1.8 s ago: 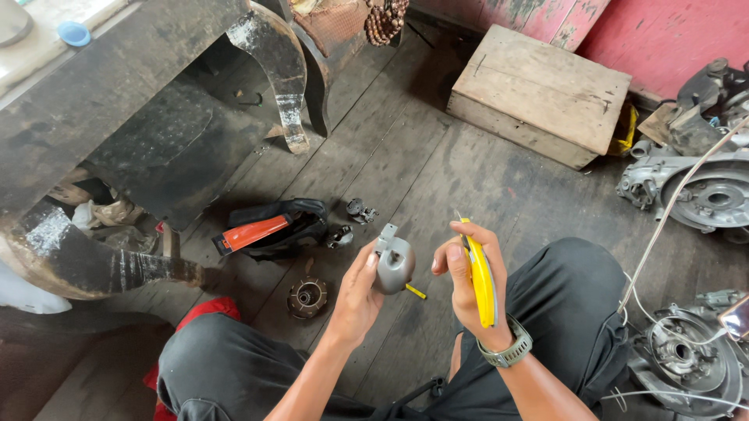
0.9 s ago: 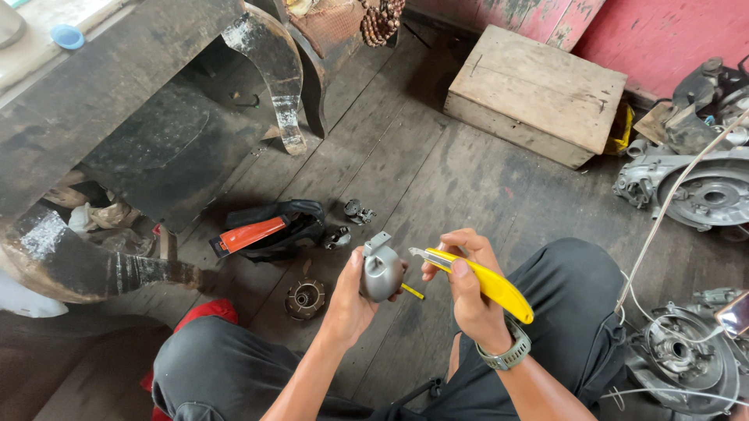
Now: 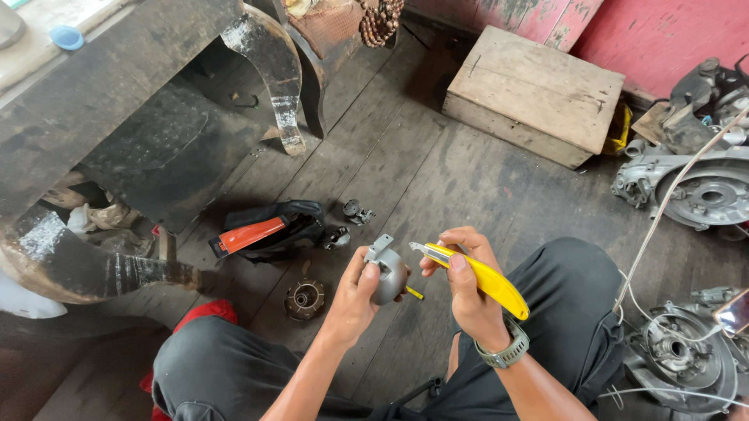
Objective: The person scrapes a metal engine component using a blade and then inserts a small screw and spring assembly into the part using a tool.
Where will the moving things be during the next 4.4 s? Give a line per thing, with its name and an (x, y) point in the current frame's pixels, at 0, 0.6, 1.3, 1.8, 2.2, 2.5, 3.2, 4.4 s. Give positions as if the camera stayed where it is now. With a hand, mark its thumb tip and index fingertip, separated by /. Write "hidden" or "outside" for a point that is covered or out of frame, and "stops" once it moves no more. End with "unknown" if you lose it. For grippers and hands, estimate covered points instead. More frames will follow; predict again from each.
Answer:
yellow utility knife: (479, 276) (480, 275) (465, 287) (466, 288) (468, 293) (468, 292) (471, 285) (462, 310)
left hand: (375, 265)/(390, 260) (384, 269)/(392, 250) (358, 261)/(391, 262) (360, 255)/(393, 257) (369, 258)/(394, 258) (369, 259)/(394, 259) (370, 258)/(397, 259) (377, 259)/(392, 273)
right hand: (456, 256)/(441, 241) (456, 256)/(443, 242) (420, 275)/(419, 261) (424, 270)/(426, 259) (424, 273)/(423, 264) (425, 274)/(424, 266) (432, 265)/(429, 257) (418, 288)/(418, 280)

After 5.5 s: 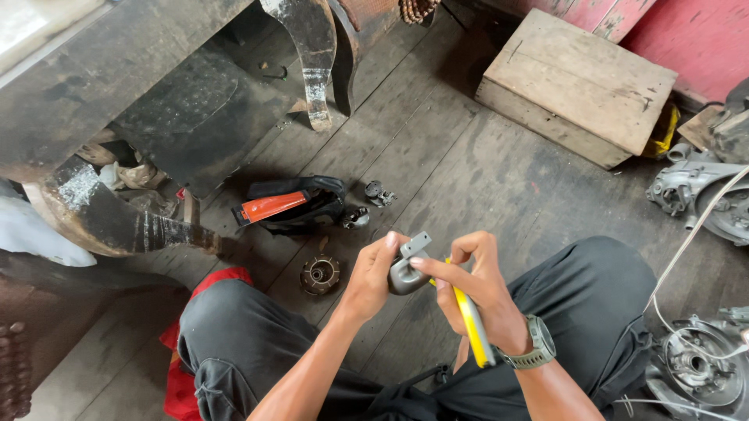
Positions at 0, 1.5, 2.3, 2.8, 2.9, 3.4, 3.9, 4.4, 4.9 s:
yellow utility knife: (469, 316) (466, 311) (520, 279) (510, 267) (509, 267) (512, 275) (508, 278) (462, 313) (460, 321)
left hand: (391, 235)/(419, 255) (400, 241)/(418, 256) (390, 236)/(415, 247) (378, 230)/(409, 241) (378, 230)/(409, 242) (378, 230)/(408, 242) (386, 230)/(415, 245) (396, 238)/(415, 253) (396, 239)/(415, 257)
right hand: (443, 275)/(420, 263) (446, 274)/(425, 269) (491, 236)/(472, 229) (479, 234)/(484, 237) (477, 236)/(483, 244) (476, 239)/(473, 265) (475, 237)/(469, 267) (436, 275)/(420, 258) (434, 280)/(425, 269)

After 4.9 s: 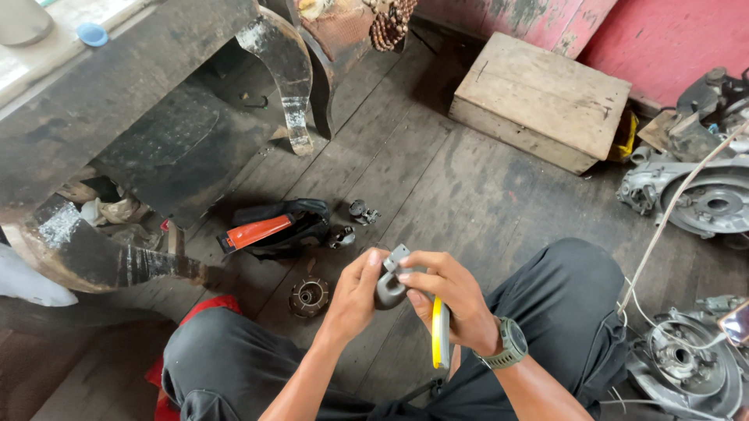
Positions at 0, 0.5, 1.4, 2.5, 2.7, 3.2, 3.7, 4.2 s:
yellow utility knife: (440, 329) (442, 316) (428, 317) (422, 320) (430, 319) (428, 326) (501, 273) (491, 266)
grey domed metal housing: (391, 281) (394, 280) (391, 277) (395, 279) (395, 277) (395, 281) (382, 270) (378, 268)
left hand: (376, 254)/(397, 271) (375, 253)/(399, 269) (376, 252)/(394, 271) (383, 253)/(394, 276) (380, 252)/(390, 276) (383, 254)/(391, 277) (359, 246)/(390, 253) (353, 244)/(387, 245)
right hand: (413, 291)/(404, 281) (422, 279)/(419, 263) (407, 283)/(411, 259) (409, 282)/(410, 263) (412, 280)/(412, 265) (415, 283)/(410, 269) (450, 246)/(456, 231) (452, 240)/(445, 229)

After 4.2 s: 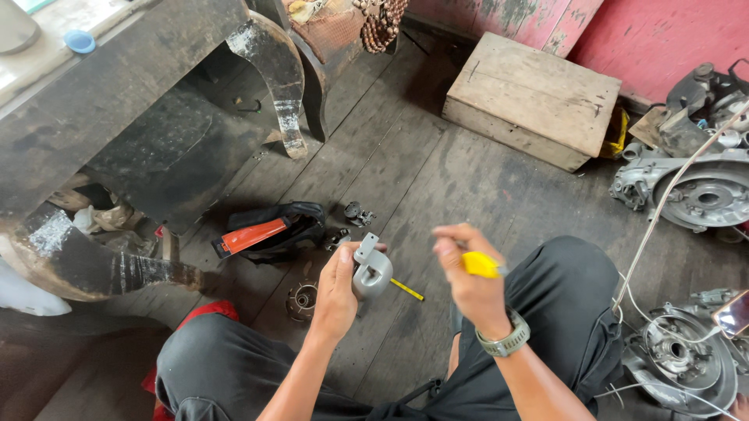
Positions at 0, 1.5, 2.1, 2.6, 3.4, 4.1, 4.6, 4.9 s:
yellow utility knife: (481, 264) (437, 210) (381, 306) (385, 314) stops
grey domed metal housing: (371, 269) (330, 258) (312, 258) (318, 259) (323, 268) (321, 268) (338, 264) (342, 257)
left hand: (345, 246)/(380, 246) (304, 257)/(324, 231) (280, 256)/(309, 233) (289, 263)/(323, 236) (332, 285)/(322, 239) (357, 281)/(300, 237) (365, 283)/(312, 237) (358, 272)/(321, 236)
right hand: (444, 240)/(438, 229) (437, 208)/(437, 200) (389, 317)/(390, 295) (382, 313)/(389, 295) (399, 300)/(403, 294) (370, 230)/(362, 231) (376, 248)/(339, 225) (384, 243)/(347, 221)

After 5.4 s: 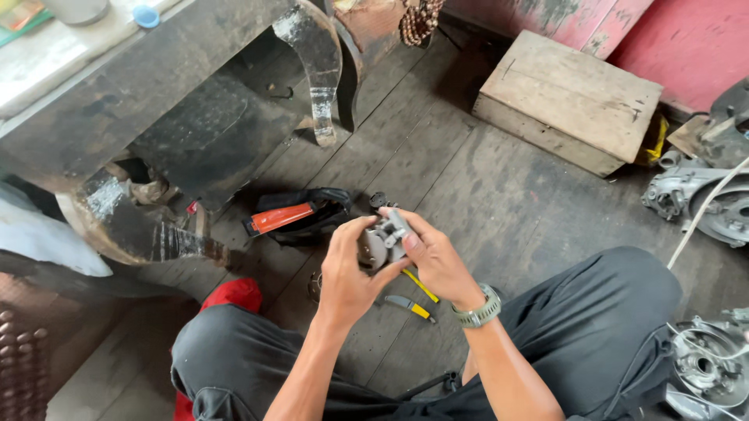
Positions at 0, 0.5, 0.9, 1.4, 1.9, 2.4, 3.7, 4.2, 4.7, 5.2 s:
grey domed metal housing: (385, 241) (318, 231) (318, 229) (308, 227) (308, 230) (312, 228) (303, 243) (313, 261) (328, 272) (359, 251)
round metal part with spring: hidden (362, 225) (362, 225) (362, 225) (362, 225) (362, 225) (362, 225) (362, 225) (375, 266) (425, 228)
yellow-handled wire brush: (419, 284) (419, 284) (419, 284) (394, 248) (387, 238) (379, 244) (363, 197) (373, 202) (394, 226) (489, 239)
left hand: (409, 260)/(372, 217) (313, 235)/(317, 222) (318, 240)/(312, 225) (284, 221)/(307, 216) (293, 226)/(302, 216) (306, 228)/(306, 216) (283, 233)/(290, 217) (295, 248)/(309, 242) (315, 258)/(325, 259) (372, 239)/(352, 243)
right hand: (410, 232)/(388, 209) (427, 225)/(428, 227) (418, 281)/(422, 271) (421, 274)/(427, 268) (406, 259)/(413, 264) (400, 261)/(404, 273) (385, 245)/(387, 243) (372, 239)/(383, 257) (374, 268)/(389, 280) (430, 229)/(436, 240)

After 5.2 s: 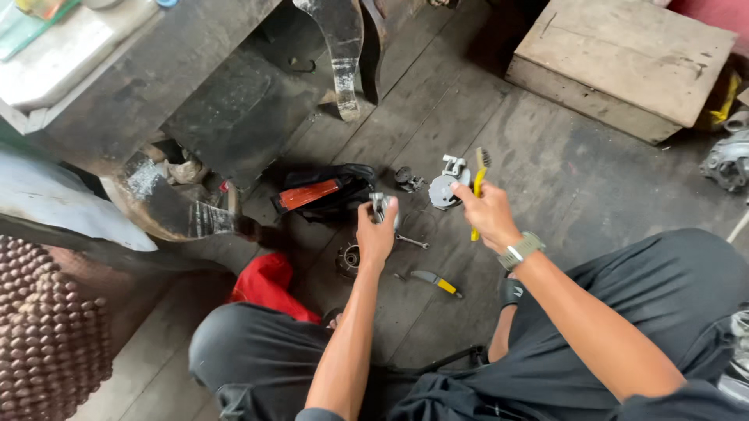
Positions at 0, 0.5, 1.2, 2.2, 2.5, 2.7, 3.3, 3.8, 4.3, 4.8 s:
grey domed metal housing: (383, 212) (389, 244) (399, 274) (394, 279) stops
round metal part with spring: (448, 186) (458, 181) (456, 175) (432, 175) (402, 176) (407, 182) (429, 177) (424, 185) (427, 182) (417, 183)
yellow-handled wire brush: (479, 189) (494, 187) (490, 185) (470, 185) (529, 134) (523, 144) (529, 168) (531, 185) (527, 188) (521, 191)
small metal screw: hidden hidden hidden hidden hidden (482, 126) (467, 166) (466, 182) stops
left hand: (396, 199)/(376, 203) (406, 245)/(382, 240) (413, 279)/(389, 275) (430, 170)/(418, 154) (404, 173)/(394, 153) (405, 182)/(406, 165) (428, 201)/(431, 180) (430, 207)/(417, 180) stops
right hand: (456, 188)/(462, 199) (467, 192)/(477, 175) (461, 188)/(463, 180) (435, 204)/(452, 168) (493, 137)/(480, 130) (485, 136)/(492, 124) (477, 168)/(475, 158) (480, 184)/(479, 177) (477, 185)/(475, 180) (476, 184)/(473, 179)

